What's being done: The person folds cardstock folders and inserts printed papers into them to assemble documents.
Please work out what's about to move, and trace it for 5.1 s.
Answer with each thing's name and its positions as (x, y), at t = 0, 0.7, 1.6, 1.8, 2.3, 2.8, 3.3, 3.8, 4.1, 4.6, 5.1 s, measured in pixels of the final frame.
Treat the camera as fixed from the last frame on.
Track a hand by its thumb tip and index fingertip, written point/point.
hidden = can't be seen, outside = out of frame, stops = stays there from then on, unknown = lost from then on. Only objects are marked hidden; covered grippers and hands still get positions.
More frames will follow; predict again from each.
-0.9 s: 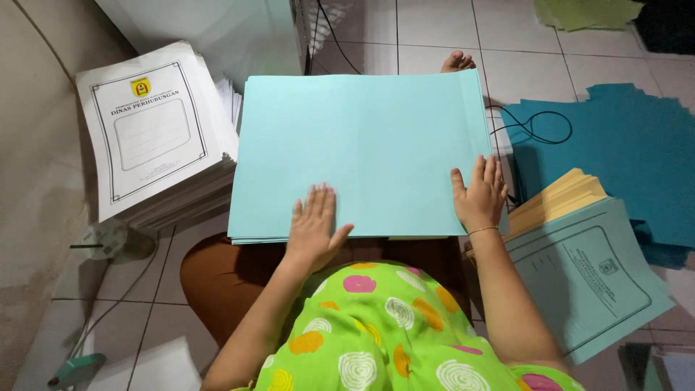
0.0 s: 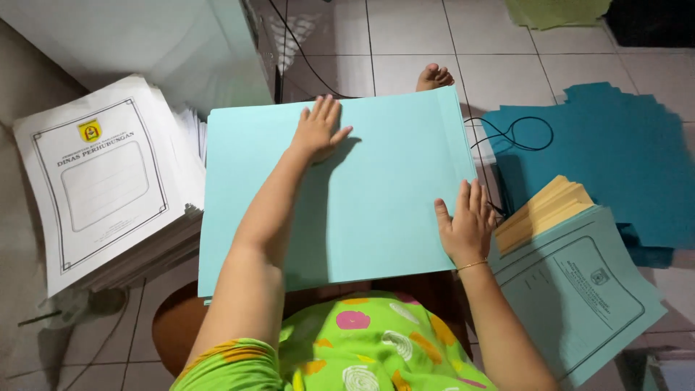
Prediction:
left hand: (353, 138)/(340, 110) (355, 166)/(352, 133) (304, 258)/(260, 233) (377, 277)/(360, 231) (279, 262)/(240, 242) (284, 262)/(249, 237) (281, 261)/(250, 235) (291, 248)/(255, 224) (313, 232)/(278, 205) (502, 317)/(506, 282) (469, 298)/(475, 298)
right hand: (438, 201)/(464, 186) (437, 199)/(463, 184) (435, 197)/(462, 183) (437, 197)/(461, 182) (435, 197)/(457, 185) (443, 199)/(459, 188) (459, 213)/(488, 209) (458, 209)/(496, 180) (431, 209)/(457, 189) (568, 339)/(594, 340) (560, 378)/(577, 387)

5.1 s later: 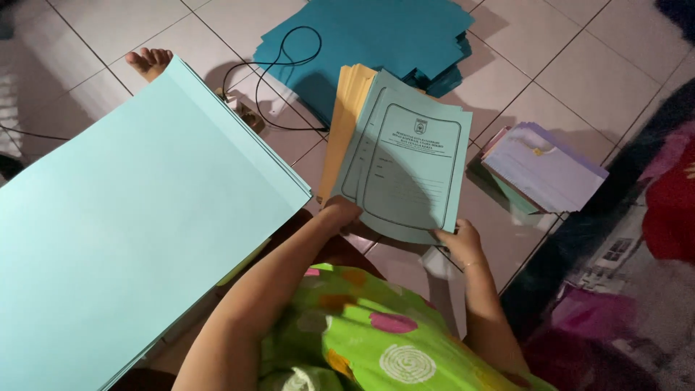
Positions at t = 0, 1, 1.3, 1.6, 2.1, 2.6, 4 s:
light blue printed cardstock folder: (413, 166) (154, 179) (168, 196) (175, 191) (161, 192) (105, 245) (130, 240)
left hand: (350, 219)/(356, 215) (164, 291)/(131, 268) (180, 293)/(148, 286) (196, 286)/(178, 286) (193, 280)/(181, 279) (125, 335)/(163, 337) (164, 241)/(114, 221)
right hand: (427, 231)/(446, 225) (274, 212)/(274, 192) (276, 195)/(277, 177) (287, 200)/(282, 174) (243, 221)/(259, 174) (251, 205)/(264, 173) (148, 122)/(176, 89)

